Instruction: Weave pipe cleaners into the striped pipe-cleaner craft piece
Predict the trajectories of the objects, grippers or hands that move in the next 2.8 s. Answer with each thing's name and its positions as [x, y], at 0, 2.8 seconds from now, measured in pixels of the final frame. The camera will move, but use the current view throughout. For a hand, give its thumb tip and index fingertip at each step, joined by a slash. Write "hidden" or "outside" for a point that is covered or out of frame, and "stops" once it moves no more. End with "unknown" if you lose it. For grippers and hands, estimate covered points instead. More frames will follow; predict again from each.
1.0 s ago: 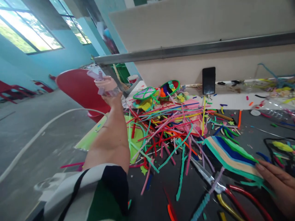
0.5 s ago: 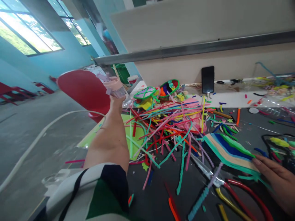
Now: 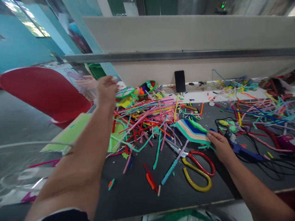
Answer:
striped pipe-cleaner craft piece: [193, 131] [174, 128]
blue hot glue gun: [241, 149] [230, 140]
left hand: [130, 86]/[126, 80] [161, 128]/[161, 125]
right hand: [207, 135]/[203, 131] [239, 147]/[235, 139]

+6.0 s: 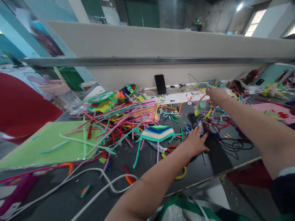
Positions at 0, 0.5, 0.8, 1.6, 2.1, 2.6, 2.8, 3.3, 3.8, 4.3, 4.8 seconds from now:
blue hot glue gun: [202, 127] [202, 130] [206, 132] [200, 129] [199, 141] [213, 122] [211, 129] [203, 141] stops
yellow-green pipe-cleaner scrap: [199, 107] [188, 103] [198, 88] hidden hidden hidden hidden hidden hidden hidden hidden
left hand: [210, 151]/[207, 133] [210, 149]/[208, 133] [210, 158]/[212, 138] [173, 147]/[173, 131] [165, 142]/[164, 128] [203, 157]/[205, 145] [187, 123]/[185, 116] [147, 111]/[149, 105] [135, 107]/[139, 104] [132, 112]/[135, 107] [137, 121]/[142, 117]
right hand: [212, 95]/[209, 94] [200, 90]/[202, 90] [204, 90]/[202, 84] [208, 133]/[203, 126] [212, 143]/[203, 137] [218, 128]/[217, 118] [218, 133]/[214, 124] [217, 142]/[207, 138] [151, 157]/[145, 147] [175, 129]/[178, 120] [161, 121]/[161, 112]

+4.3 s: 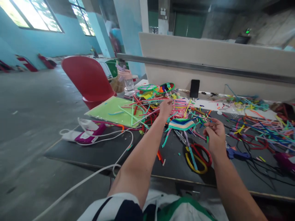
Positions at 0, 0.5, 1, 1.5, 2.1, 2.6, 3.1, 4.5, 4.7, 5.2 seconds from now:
striped pipe-cleaner craft piece: [182, 124] [182, 124] [182, 124] [182, 124] [182, 124] [181, 123] [184, 120] [184, 110] [185, 111] [189, 110]
left hand: [170, 104]/[173, 101] [171, 113]/[175, 111] [175, 121]/[177, 118] [176, 123]/[178, 119] [175, 120]/[178, 118] [169, 114]/[171, 110] unknown
right hand: [207, 127]/[212, 121] [198, 116]/[200, 109] [200, 121]/[201, 116] [200, 121]/[202, 116] [200, 123]/[201, 117] [190, 126]/[189, 122] [189, 128]/[190, 118] [197, 117]/[197, 116] [196, 118]/[196, 122] [198, 117]/[198, 119]

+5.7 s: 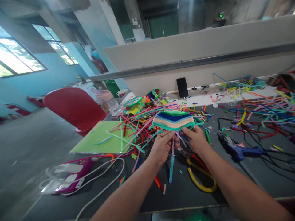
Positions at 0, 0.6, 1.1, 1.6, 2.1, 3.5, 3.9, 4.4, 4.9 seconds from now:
striped pipe-cleaner craft piece: [173, 120] [174, 121] [168, 119] [168, 120] [169, 121] [179, 118] [184, 116] [172, 113] [186, 110]
left hand: [175, 132]/[176, 137] [173, 132]/[173, 134] [170, 130]/[169, 132] [171, 130]/[170, 133] [171, 130]/[170, 134] [179, 144]/[180, 133] [158, 126]/[162, 122] [156, 124]/[158, 127] [150, 121]/[155, 118]
right hand: [183, 128]/[183, 127] [182, 130]/[182, 129] [189, 123]/[189, 125] [189, 123]/[189, 129] [189, 124]/[189, 128] [183, 137]/[181, 135] [187, 134]/[187, 134] [195, 119]/[190, 119] [189, 124]/[190, 125]

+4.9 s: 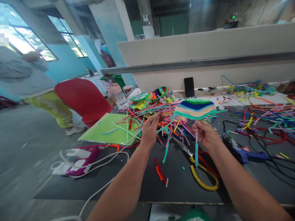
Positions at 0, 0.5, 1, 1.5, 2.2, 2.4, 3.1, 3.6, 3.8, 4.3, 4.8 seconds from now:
striped pipe-cleaner craft piece: [195, 109] [199, 109] [199, 110] [192, 113] [202, 111] [202, 109] [192, 112] [180, 112] [174, 111] [170, 110] [182, 115]
long teal pipe cleaner: [162, 128] [165, 127] [158, 117] [160, 126] [171, 120] [172, 119] [163, 132] [162, 120] [157, 121] [153, 119] [160, 128]
left hand: [159, 116]/[163, 114] [161, 129]/[162, 131] [164, 119]/[160, 118] [177, 127]/[173, 126] [158, 117]/[157, 119] [158, 117]/[158, 118] [186, 133]/[185, 123] [179, 126]/[178, 124] [174, 124]/[173, 125] [172, 122]/[170, 123] [184, 131]/[181, 126]
right hand: [196, 122]/[197, 124] [198, 120]/[199, 121] [197, 120]/[198, 122] [192, 124]/[194, 125] [198, 120]/[200, 121] [198, 120]/[200, 120] [191, 125]/[190, 124] [185, 131]/[181, 125] [185, 130]/[182, 123] [192, 125]/[191, 126] [187, 131]/[184, 129]

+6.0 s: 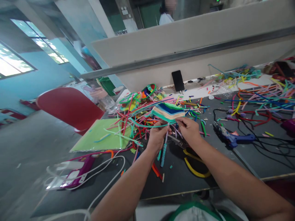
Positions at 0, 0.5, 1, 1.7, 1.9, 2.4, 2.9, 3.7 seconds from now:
striped pipe-cleaner craft piece: [168, 112] [173, 115] [178, 116] [177, 118] [178, 118] [179, 118] [180, 120] [169, 115]
long teal pipe cleaner: [150, 126] [160, 128] [160, 122] [184, 110] [186, 113] [188, 115] [188, 117] [176, 123]
left hand: [171, 126]/[169, 123] [174, 129]/[172, 128] [171, 128]/[170, 129] [177, 130]/[176, 132] [177, 129]/[176, 131] [177, 131]/[176, 129] [178, 131]/[175, 131] [171, 126]/[170, 129]
right hand: [179, 122]/[175, 120] [180, 120]/[176, 117] [166, 130]/[165, 131] [186, 115]/[184, 114] [186, 114]/[186, 113] [190, 111]/[192, 113] [191, 112]/[194, 113] [179, 125]/[179, 123]

